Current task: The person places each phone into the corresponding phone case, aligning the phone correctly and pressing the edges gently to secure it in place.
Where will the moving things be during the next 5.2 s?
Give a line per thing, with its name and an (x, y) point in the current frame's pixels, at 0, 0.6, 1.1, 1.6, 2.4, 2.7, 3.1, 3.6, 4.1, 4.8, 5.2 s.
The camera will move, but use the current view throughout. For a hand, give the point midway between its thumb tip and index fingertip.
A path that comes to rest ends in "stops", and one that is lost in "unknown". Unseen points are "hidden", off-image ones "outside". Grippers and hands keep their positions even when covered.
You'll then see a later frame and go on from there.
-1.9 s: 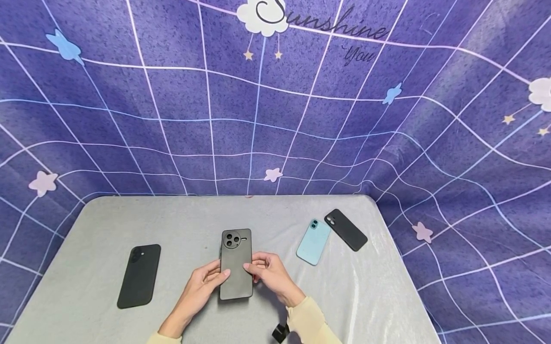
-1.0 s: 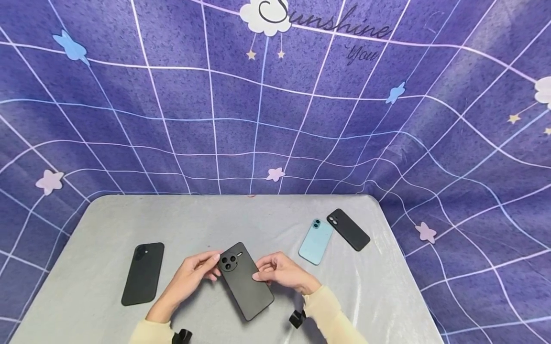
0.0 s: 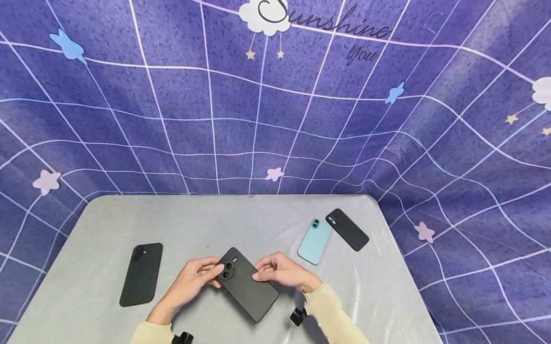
black cased phone with round camera module: (246, 285) (242, 270) (238, 259) (239, 256) (242, 258) (244, 259) (244, 263) stops
left hand: (218, 264) (211, 256) (207, 253) (206, 254) (211, 261) (212, 262) (210, 255) stops
right hand: (247, 278) (251, 260) (254, 258) (254, 250) (257, 247) (258, 248) stops

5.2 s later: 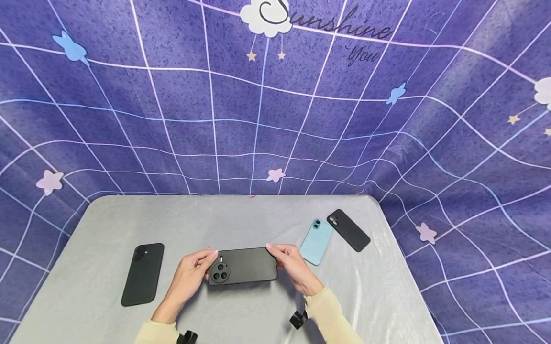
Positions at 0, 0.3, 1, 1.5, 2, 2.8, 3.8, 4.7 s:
black cased phone with round camera module: (243, 266) (243, 266) (242, 267) (245, 265) (248, 260) (245, 254) stops

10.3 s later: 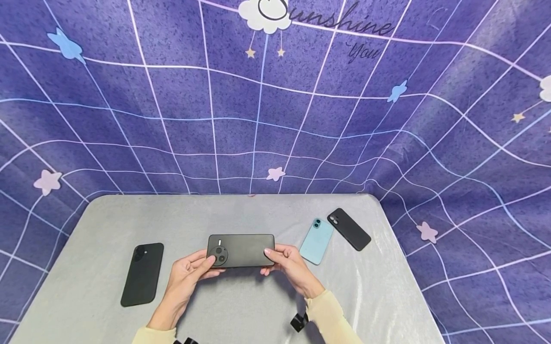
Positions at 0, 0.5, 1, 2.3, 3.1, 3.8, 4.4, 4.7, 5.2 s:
right hand: (256, 253) (257, 254) (258, 251) (257, 251) (253, 264) (252, 260) (252, 267) (253, 262) (255, 258)

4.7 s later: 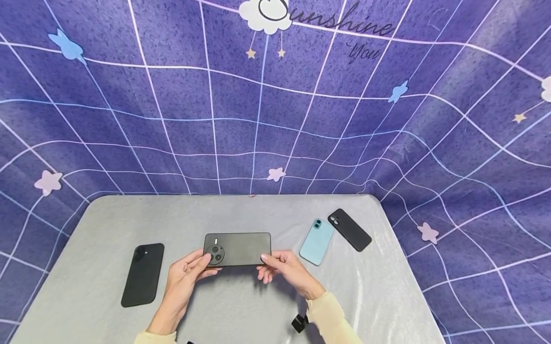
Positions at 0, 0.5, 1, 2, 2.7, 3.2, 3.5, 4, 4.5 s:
black cased phone with round camera module: (238, 249) (239, 248) (239, 247) (239, 251) (240, 264) (238, 270) stops
right hand: (253, 263) (255, 259) (257, 256) (258, 254) (261, 254) (258, 259) stops

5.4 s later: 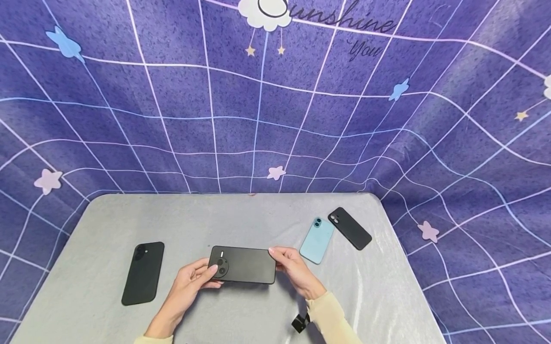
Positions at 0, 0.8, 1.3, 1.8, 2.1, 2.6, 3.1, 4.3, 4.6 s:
black cased phone with round camera module: (242, 265) (241, 270) (234, 268) (233, 263) stops
left hand: (213, 264) (211, 262) (206, 248) (214, 234) (218, 229) (219, 228) (222, 233) stops
right hand: (260, 255) (258, 267) (249, 279) (242, 281) (240, 279) (239, 278) (238, 276) stops

